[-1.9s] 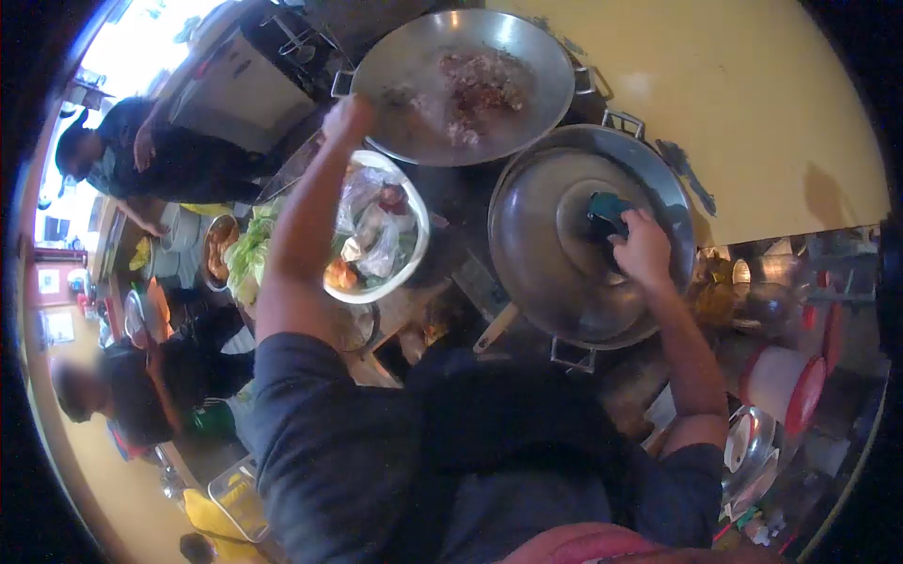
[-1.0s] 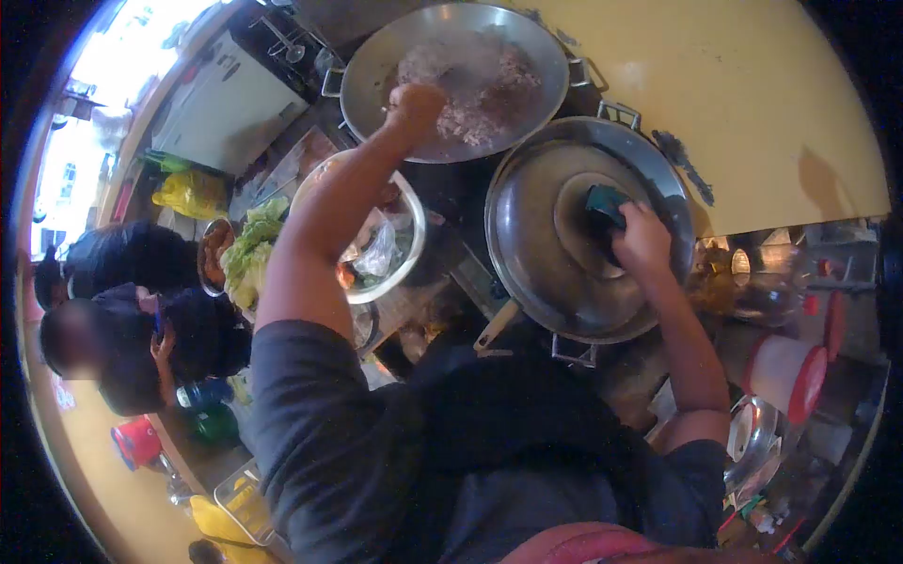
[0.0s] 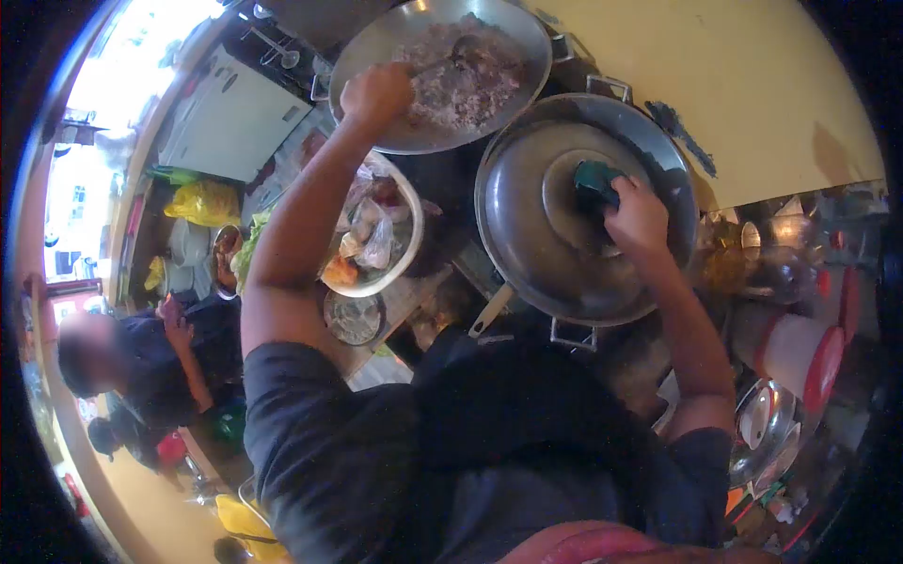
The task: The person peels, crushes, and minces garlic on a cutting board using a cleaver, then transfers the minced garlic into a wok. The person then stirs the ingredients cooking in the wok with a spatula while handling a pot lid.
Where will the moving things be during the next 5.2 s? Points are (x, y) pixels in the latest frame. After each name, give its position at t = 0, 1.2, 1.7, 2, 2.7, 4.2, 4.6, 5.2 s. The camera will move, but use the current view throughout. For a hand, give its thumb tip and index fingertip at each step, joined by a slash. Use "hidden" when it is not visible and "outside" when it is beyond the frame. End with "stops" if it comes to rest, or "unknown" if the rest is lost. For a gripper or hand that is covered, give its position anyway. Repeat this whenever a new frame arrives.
long metal spatula: (440, 61) (405, 67) (354, 75) (424, 40) (457, 46) (436, 64) (342, 90) (456, 99)
left hand: (402, 81)/(398, 83) (385, 100)/(377, 104) (341, 90)/(339, 91) (385, 70)/(386, 67) (423, 77)/(425, 67) (414, 93)/(411, 91) (320, 116)/(320, 112) (416, 132)/(408, 131)

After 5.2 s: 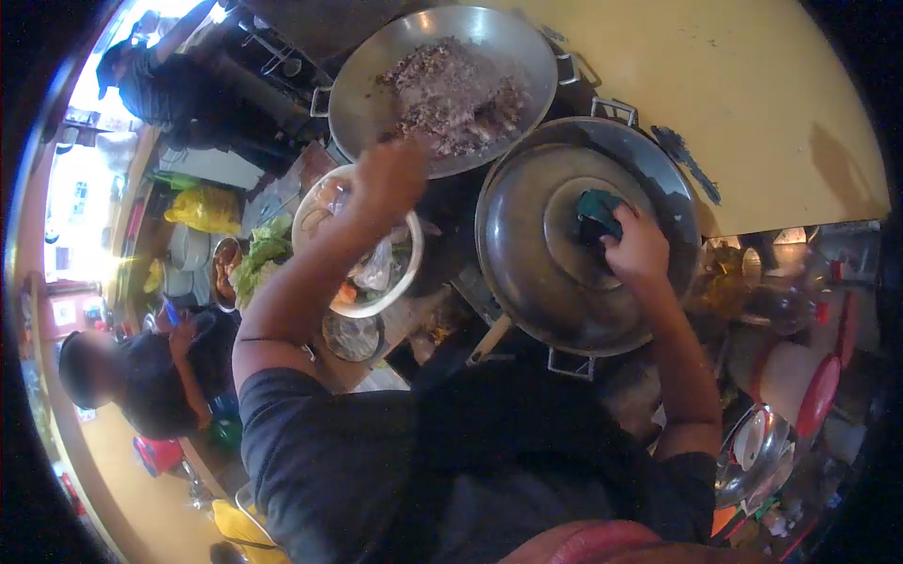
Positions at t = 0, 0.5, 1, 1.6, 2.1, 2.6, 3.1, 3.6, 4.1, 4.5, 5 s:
long metal spatula: (459, 124) (403, 80) (419, 151) (452, 114) (372, 112) (458, 108) (434, 90) (449, 89) (457, 80) (437, 90) (418, 80)
left hand: (417, 159)/(408, 156) (358, 96)/(354, 99) (384, 166)/(395, 156) (416, 146)/(413, 140) (334, 111)/(331, 108) (444, 126)/(440, 130) (398, 128)/(394, 124) (425, 121)/(421, 119) (425, 103)/(421, 106) (394, 103)/(393, 101) (376, 108)/(372, 110)

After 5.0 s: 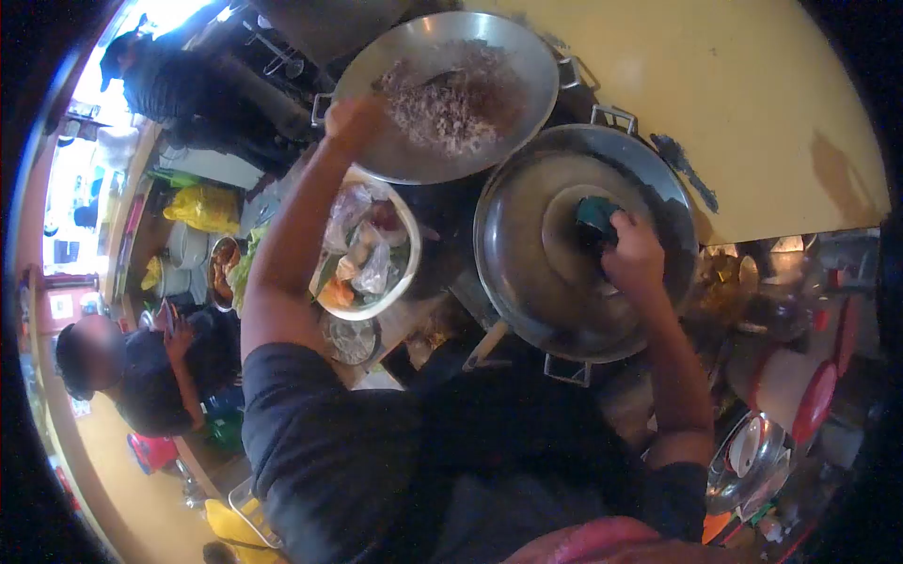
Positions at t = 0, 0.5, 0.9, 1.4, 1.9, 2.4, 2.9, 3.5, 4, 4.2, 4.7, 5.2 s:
long metal spatula: (420, 85) (438, 76) (382, 123) (451, 138) (458, 136) (437, 145) (393, 124) (413, 118) (384, 125) (364, 140) (365, 123) (275, 230)
left hand: (377, 112)/(374, 113) (386, 101)/(385, 96) (354, 141)/(352, 137) (415, 174)/(409, 167) (400, 167)/(409, 153) (383, 192)/(387, 165) (365, 149)/(368, 142) (379, 143)/(373, 141) (351, 173)/(348, 173) (354, 156)/(344, 137) (357, 159)/(336, 127) (290, 293)/(289, 271)
right hand: (609, 251)/(616, 223) (609, 249)/(616, 218) (607, 251)/(614, 218) (608, 247)/(615, 220) (606, 246)/(615, 220) (607, 248)/(616, 221) (605, 245)/(613, 216) (606, 248)/(615, 218) (601, 251)/(612, 220) (616, 277)/(644, 223) unknown

